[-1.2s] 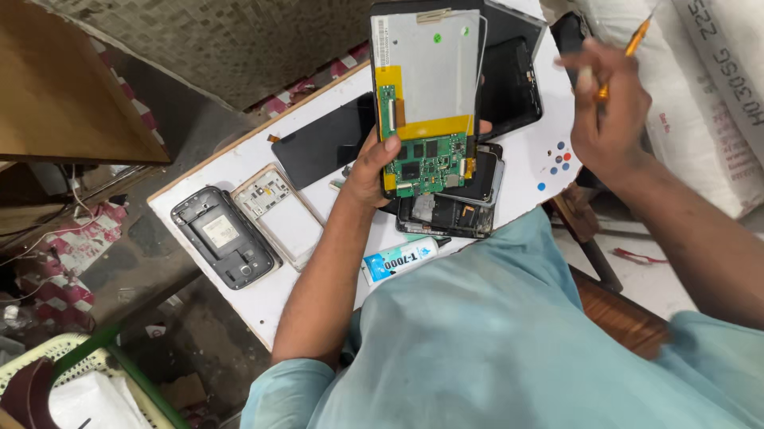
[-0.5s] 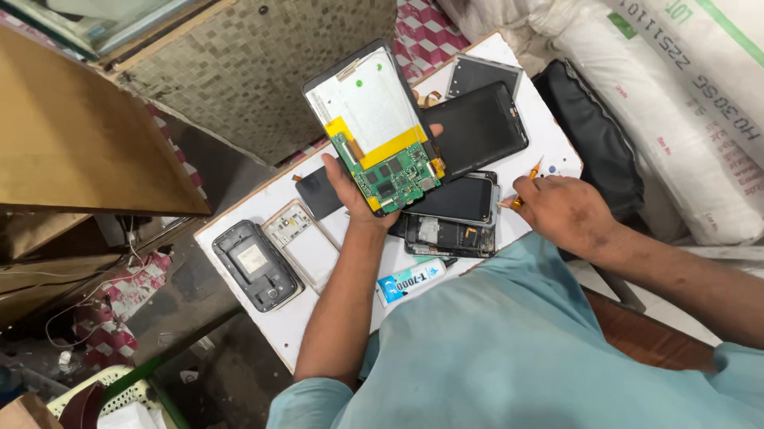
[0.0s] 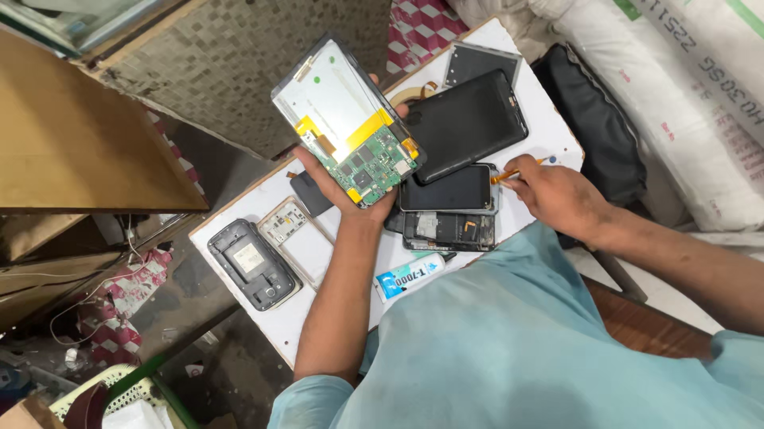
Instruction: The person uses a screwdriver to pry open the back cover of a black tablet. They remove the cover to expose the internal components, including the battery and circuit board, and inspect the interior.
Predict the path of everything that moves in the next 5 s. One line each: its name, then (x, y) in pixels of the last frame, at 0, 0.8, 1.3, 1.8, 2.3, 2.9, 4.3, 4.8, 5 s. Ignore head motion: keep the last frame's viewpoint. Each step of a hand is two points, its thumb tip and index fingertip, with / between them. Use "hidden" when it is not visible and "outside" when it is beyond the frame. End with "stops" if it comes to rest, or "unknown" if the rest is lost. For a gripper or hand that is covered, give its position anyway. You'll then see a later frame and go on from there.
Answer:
right hand: (509, 185)/(514, 170) (544, 189)/(530, 192) (547, 226)/(544, 215) (547, 239)/(551, 224) (556, 222)/(546, 225) (555, 210)/(541, 219) (554, 216)/(543, 217) (565, 191)/(556, 213) (569, 185)/(559, 209)

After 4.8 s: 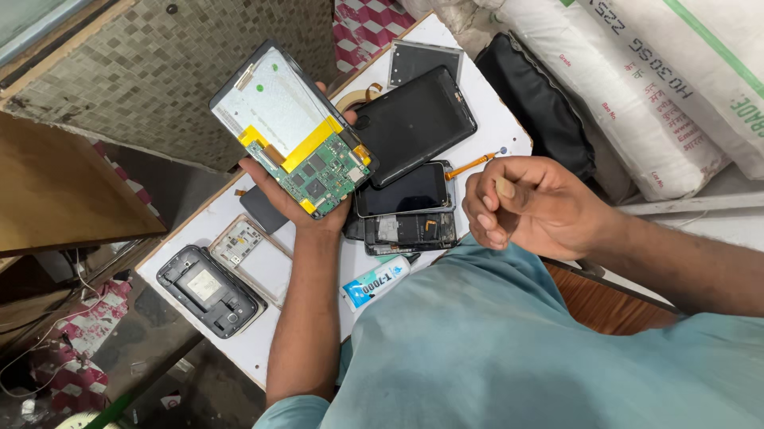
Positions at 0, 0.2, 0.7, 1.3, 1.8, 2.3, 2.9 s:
right hand: (506, 188)/(499, 210) (508, 181)/(502, 205) (511, 180)/(506, 207) (501, 187)/(499, 206) (507, 172)/(506, 202) (509, 175)/(507, 203) (503, 178)/(503, 204)

